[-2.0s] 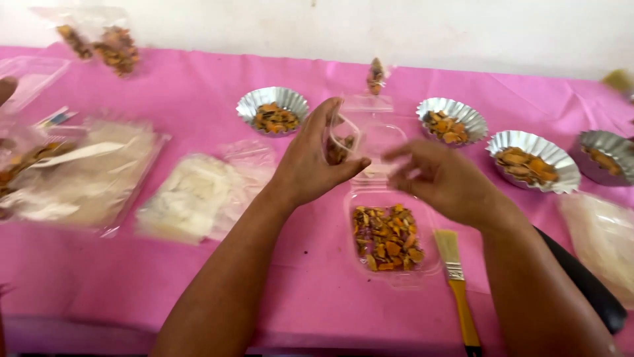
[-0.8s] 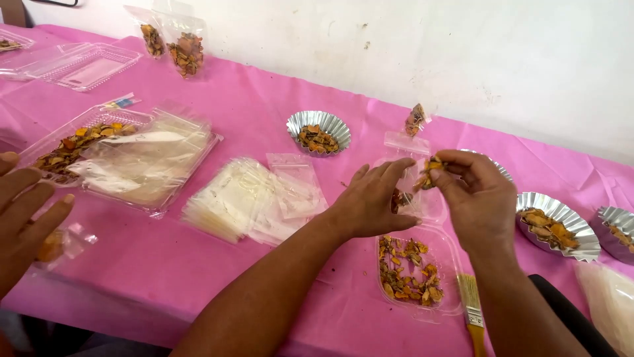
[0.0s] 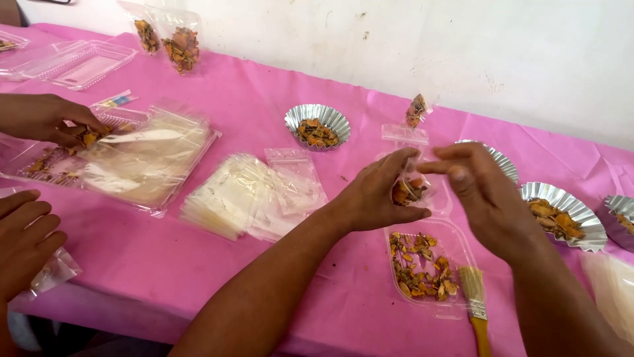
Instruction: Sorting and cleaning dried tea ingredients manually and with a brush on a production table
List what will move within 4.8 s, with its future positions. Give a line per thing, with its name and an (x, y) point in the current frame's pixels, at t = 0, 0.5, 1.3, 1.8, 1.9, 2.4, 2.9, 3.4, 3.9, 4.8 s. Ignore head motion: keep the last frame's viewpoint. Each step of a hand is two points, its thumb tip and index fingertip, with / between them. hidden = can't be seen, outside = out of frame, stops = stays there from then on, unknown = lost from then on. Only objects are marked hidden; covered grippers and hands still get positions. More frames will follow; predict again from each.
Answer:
clear zip bag of dried tea pieces: (410, 186) (408, 191) (401, 178) (399, 178) (400, 178) (406, 186) (411, 186) (410, 183) (408, 182) (405, 185)
left hand: (427, 216)/(420, 153) (429, 219)/(428, 162) (418, 208)/(410, 140) (418, 208)/(412, 142) (418, 210)/(411, 143) (422, 218)/(418, 155) (424, 220)/(415, 157) (429, 216)/(419, 153) (425, 216)/(417, 150) (423, 212)/(421, 146)
right hand: (451, 169)/(437, 158) (428, 190)/(412, 163) (399, 287)/(384, 244) (427, 245)/(412, 233) (449, 228)/(433, 216) (439, 174)/(425, 165) (443, 162)/(437, 154) (431, 177)/(423, 166) (431, 200)/(417, 165) (413, 204)/(401, 192)

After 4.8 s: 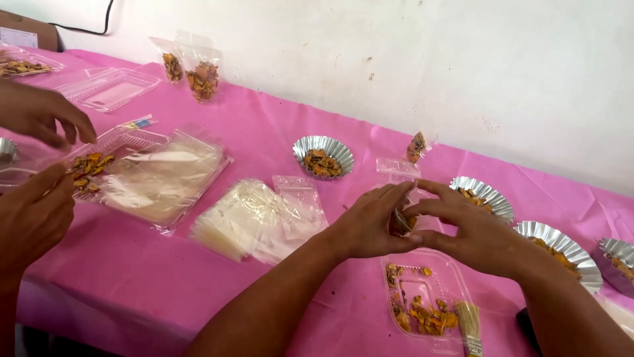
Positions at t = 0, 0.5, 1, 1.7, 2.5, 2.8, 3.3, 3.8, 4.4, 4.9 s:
clear zip bag of dried tea pieces: (403, 217) (399, 209) (412, 197) (410, 200) (405, 216) (398, 202) (399, 200) stops
small clear clamshell container: (422, 280) (422, 280) (422, 280) (422, 280) (422, 280) (422, 280) (422, 280) (422, 280) (422, 280) (398, 279)
left hand: (420, 244)/(418, 181) (413, 236)/(406, 180) (423, 243)/(396, 166) (418, 243)/(396, 170) (418, 238)/(405, 179) (423, 235)/(389, 168) (421, 226)/(392, 166) stops
right hand: (410, 236)/(399, 224) (399, 224)/(395, 216) (435, 191)/(424, 190) (422, 195)/(409, 196) (411, 221)/(402, 225) (411, 208)/(405, 204) (431, 270)/(425, 266) (420, 293)/(415, 291) (413, 339)/(390, 301) (387, 320)/(372, 321)

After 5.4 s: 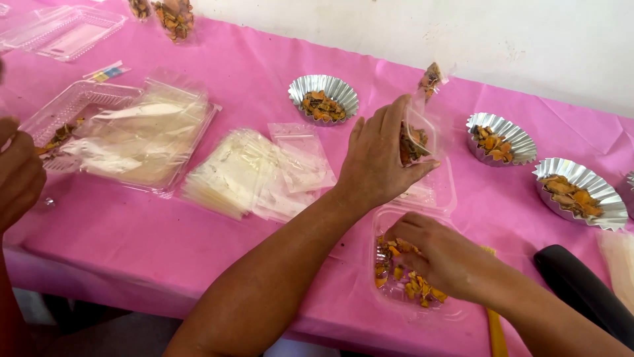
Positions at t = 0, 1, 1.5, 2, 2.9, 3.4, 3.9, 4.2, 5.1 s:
clear zip bag of dried tea pieces: (417, 140) (422, 148) (425, 150) (418, 152) (424, 151) (412, 135) (408, 130) (410, 133) (419, 143)
small clear clamshell container: (414, 233) (398, 237) stops
left hand: (438, 166)/(408, 100) (445, 180)/(422, 107) (445, 185)/(426, 115) (433, 177)/(420, 121) (443, 184)/(424, 114) (441, 165)/(414, 103) (438, 158)/(400, 95) (439, 160)/(402, 96) (440, 176)/(415, 107)
right hand: (394, 261)/(383, 246) (476, 187)/(468, 173) (449, 137)/(439, 123) (419, 151)/(414, 133) (465, 131)/(451, 115) (475, 205)/(462, 187) (406, 269)/(407, 268) (394, 281)/(363, 264) (453, 115)/(453, 92)

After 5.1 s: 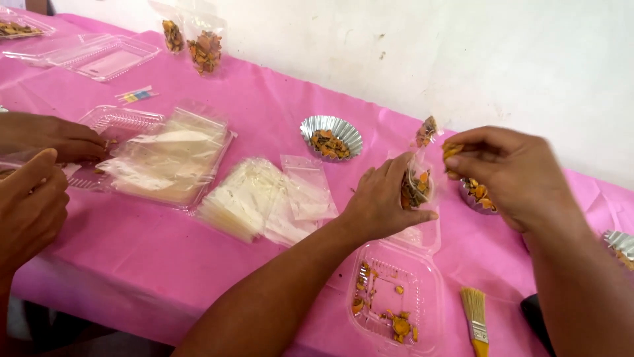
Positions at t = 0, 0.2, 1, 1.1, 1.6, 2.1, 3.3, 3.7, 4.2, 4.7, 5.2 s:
clear zip bag of dried tea pieces: (417, 186) (418, 185) (411, 191) (414, 184) (410, 178) (413, 190) (397, 168) (401, 172) (402, 174) stops
left hand: (435, 219)/(414, 155) (433, 219)/(411, 158) (426, 212)/(412, 159) (428, 205)/(410, 150) (421, 198)/(407, 148) (425, 205)/(412, 152) (420, 190)/(389, 128) (423, 195)/(393, 129) (422, 196)/(396, 131) (424, 205)/(402, 136) (426, 206)/(399, 135)
right hand: (448, 166)/(448, 147) (442, 167)/(432, 162) (459, 194)/(401, 182) (451, 188)/(405, 170) (418, 186)/(404, 167) (422, 193)/(401, 190) (387, 292)/(377, 285) (385, 283)/(360, 283) (393, 279)/(389, 280) (435, 160)/(431, 143) (449, 179)/(406, 174)

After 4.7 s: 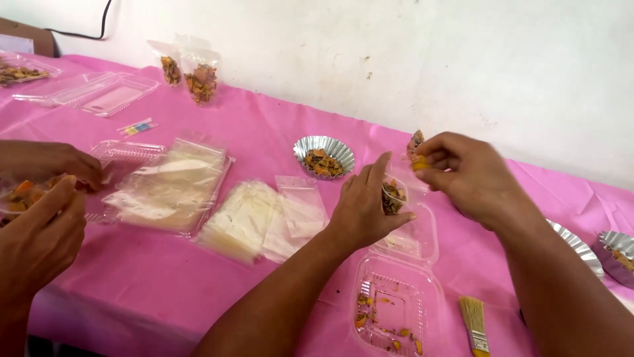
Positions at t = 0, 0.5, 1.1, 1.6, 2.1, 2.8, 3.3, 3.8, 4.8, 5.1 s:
clear zip bag of dried tea pieces: (394, 194) (393, 192) (389, 193) (384, 183) (388, 186) (391, 189) (396, 197) stops
left hand: (414, 218)/(388, 154) (417, 219)/(385, 153) (409, 207)/(381, 146) (406, 204)/(368, 139) (410, 209)/(373, 141) (412, 210)/(377, 143) (413, 222)/(384, 148) (416, 219)/(378, 146) stops
right hand: (419, 176)/(414, 160) (436, 193)/(395, 190) (434, 199)/(393, 175) (365, 330)/(358, 307) (370, 327)/(362, 332) (386, 308)/(384, 303) (414, 183)/(411, 170) (437, 216)/(432, 207) (407, 331)/(404, 344) (406, 306)/(407, 311)

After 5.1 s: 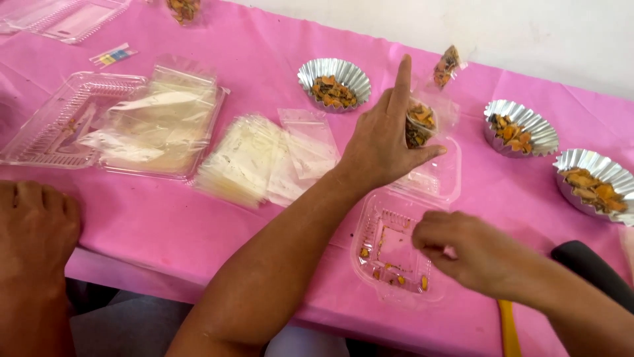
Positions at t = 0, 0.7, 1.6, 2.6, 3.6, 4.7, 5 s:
clear zip bag of dried tea pieces: (421, 123) (421, 127) (418, 122) (418, 116) (418, 121) (408, 112) (410, 112)
left hand: (449, 153)/(406, 58) (446, 157)/(407, 60) (447, 151)/(402, 57) (448, 143)/(397, 49) (444, 153)/(404, 53) (439, 139)/(383, 45) (442, 140)/(386, 45)
right hand: (428, 249)/(429, 254) (476, 141)/(468, 129) (450, 280)/(428, 283) (402, 275)/(394, 269) (474, 115)/(477, 114) (392, 229)/(384, 222) (375, 244)/(358, 244)

